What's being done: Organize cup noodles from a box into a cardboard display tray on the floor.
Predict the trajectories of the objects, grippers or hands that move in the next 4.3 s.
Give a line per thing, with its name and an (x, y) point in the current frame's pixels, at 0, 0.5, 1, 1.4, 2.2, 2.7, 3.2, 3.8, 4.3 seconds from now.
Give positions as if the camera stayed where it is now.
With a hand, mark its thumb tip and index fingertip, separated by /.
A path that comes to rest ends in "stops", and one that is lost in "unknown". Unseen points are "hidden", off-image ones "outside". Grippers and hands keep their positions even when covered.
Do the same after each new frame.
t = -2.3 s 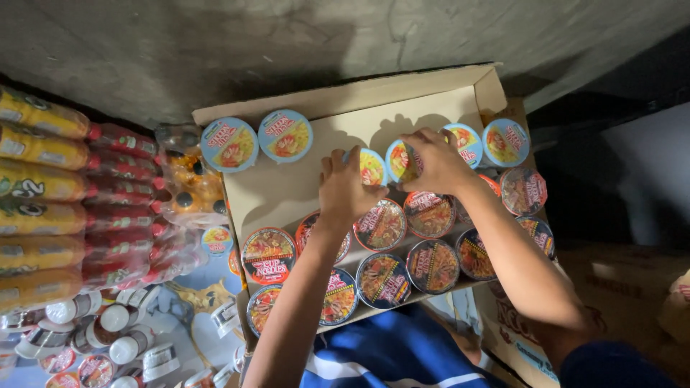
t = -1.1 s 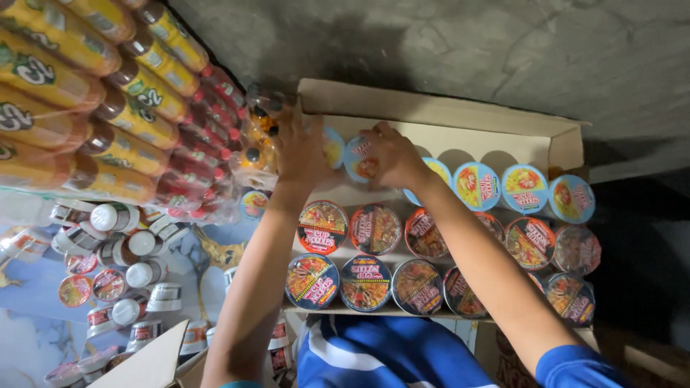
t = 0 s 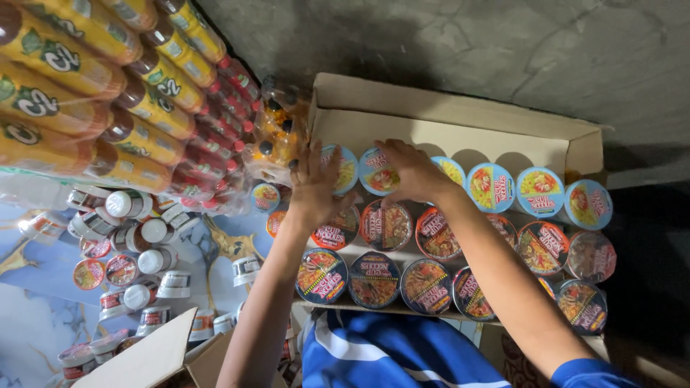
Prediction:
light blue lid noodle cup: (334, 169) (331, 173) (309, 191) stops
light blue lid noodle cup: (382, 171) (382, 175) (332, 237) stops
left hand: (356, 197)/(336, 147) (363, 205)/(354, 165) (354, 243)/(331, 206) (249, 320)/(217, 288) outside outside outside outside outside
right hand: (386, 208)/(376, 141) (371, 205)/(365, 167) (345, 239)/(341, 196) (242, 318)/(231, 273) outside outside outside outside outside

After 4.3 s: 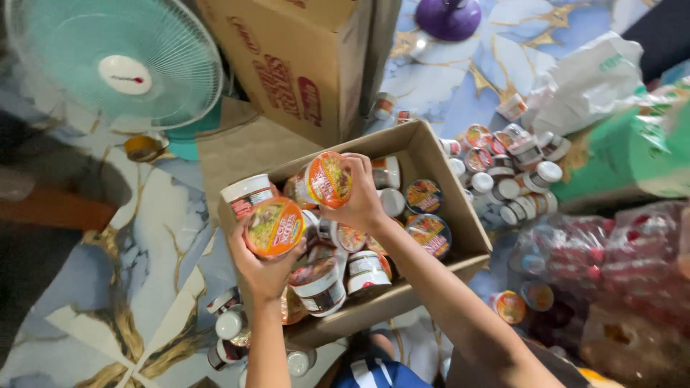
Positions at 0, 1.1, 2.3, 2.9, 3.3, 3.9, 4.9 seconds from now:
orange lid noodle cup: (274, 227) outside outside outside outside stops
orange lid noodle cup: (328, 180) outside outside outside outside stops
left hand: (298, 238)/(247, 216) outside outside outside outside outside/(654, 376) (264, 315)/(248, 301)
right hand: (323, 205)/(339, 168) outside outside outside outside (621, 378)/(647, 349) (303, 321)/(314, 298)

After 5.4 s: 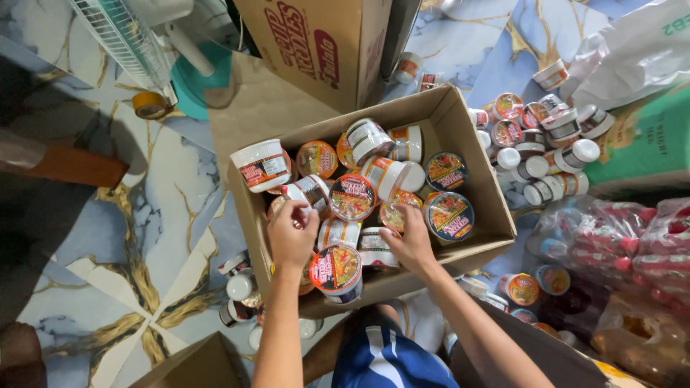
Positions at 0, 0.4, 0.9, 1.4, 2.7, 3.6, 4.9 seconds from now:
orange lid noodle cup: (302, 278) (307, 248) (281, 232) (551, 263) outside outside outside
orange lid noodle cup: (385, 177) (390, 164) (410, 170) (587, 280) outside outside hidden
dark lid white noodle cup: (336, 272) (336, 272) (332, 256) (272, 259) stops
left hand: (311, 210)/(305, 208) (311, 262)/(308, 220) (295, 257)/(275, 207) (545, 295)/(560, 232) outside outside (645, 302)/(648, 275)
right hand: (380, 231)/(393, 205) (389, 192)/(404, 144) (401, 191)/(432, 140) (635, 291)/(615, 255) outside outside (612, 298)/(646, 271)

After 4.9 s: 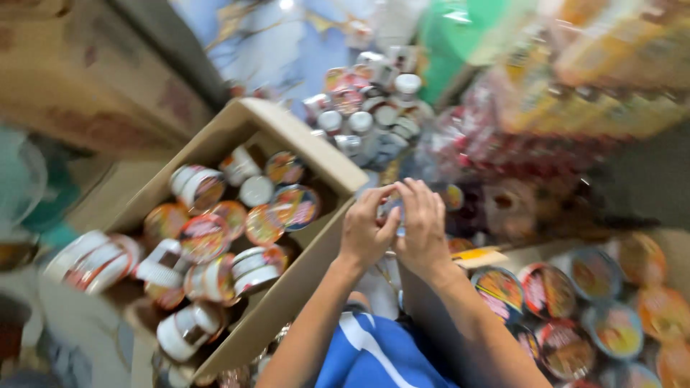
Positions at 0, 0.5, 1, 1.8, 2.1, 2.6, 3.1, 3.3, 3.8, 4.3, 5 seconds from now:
orange lid noodle cup: (227, 218) (227, 218) (227, 218) hidden hidden (228, 216) (210, 165) (272, 141) (548, 167) outside outside
orange lid noodle cup: (264, 224) (264, 224) (264, 224) (250, 213) (251, 224) (268, 219) (261, 185) (333, 157) (605, 211) outside outside
red and black lid noodle cup: (204, 237) (204, 237) (204, 237) (208, 227) (207, 240) (196, 250) hidden hidden hidden hidden hidden
left hand: (398, 210)/(394, 188) (171, 266)/(158, 261) (152, 269)/(131, 266) (231, 211)/(224, 204) (237, 221)/(230, 208) (249, 234)/(223, 200) (243, 186)/(189, 138) (293, 174)/(256, 111) (511, 207)/(521, 133) outside outside
right hand: (394, 217)/(400, 185) (243, 262)/(237, 236) (226, 262)/(227, 241) (248, 240)/(242, 210) (253, 241)/(243, 208) (271, 234)/(255, 201) (263, 217)/(275, 158) (325, 190)/(355, 132) (535, 237)/(632, 195) outside outside

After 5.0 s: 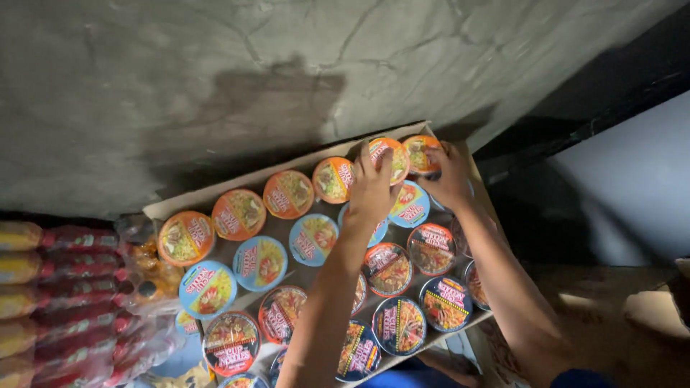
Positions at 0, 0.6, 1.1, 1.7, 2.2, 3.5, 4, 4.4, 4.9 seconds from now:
orange lid noodle cup: (385, 161) (386, 147) (373, 164) stops
left hand: (400, 185)/(388, 148) (412, 191)/(391, 147) (410, 189)/(390, 146) (408, 187)/(391, 148) (345, 193)/(333, 165) unknown
right hand: (418, 179)/(427, 152) (424, 171)/(436, 152) (407, 185)/(433, 150) (411, 178)/(442, 150) (355, 192)/(360, 162) unknown

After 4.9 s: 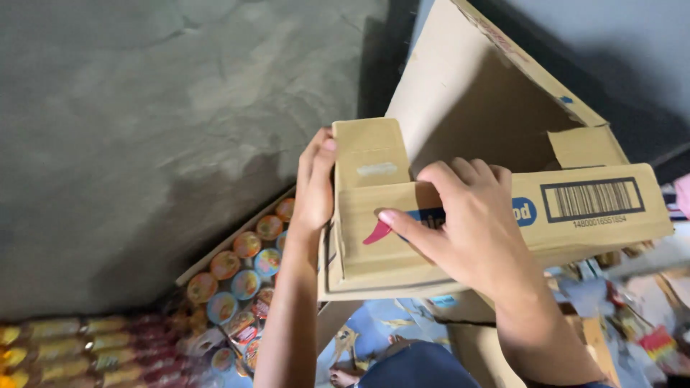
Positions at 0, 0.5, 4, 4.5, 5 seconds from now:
empty spicy seafood cardboard carton: (485, 172) (349, 249) (303, 272) (315, 266) (281, 253)
left hand: (334, 143)/(353, 138) (247, 253)/(254, 225) (151, 230)/(149, 232) (205, 193)/(212, 186) (209, 200)/(189, 175)
right hand: (386, 220)/(422, 190) (352, 292)/(371, 238) unknown

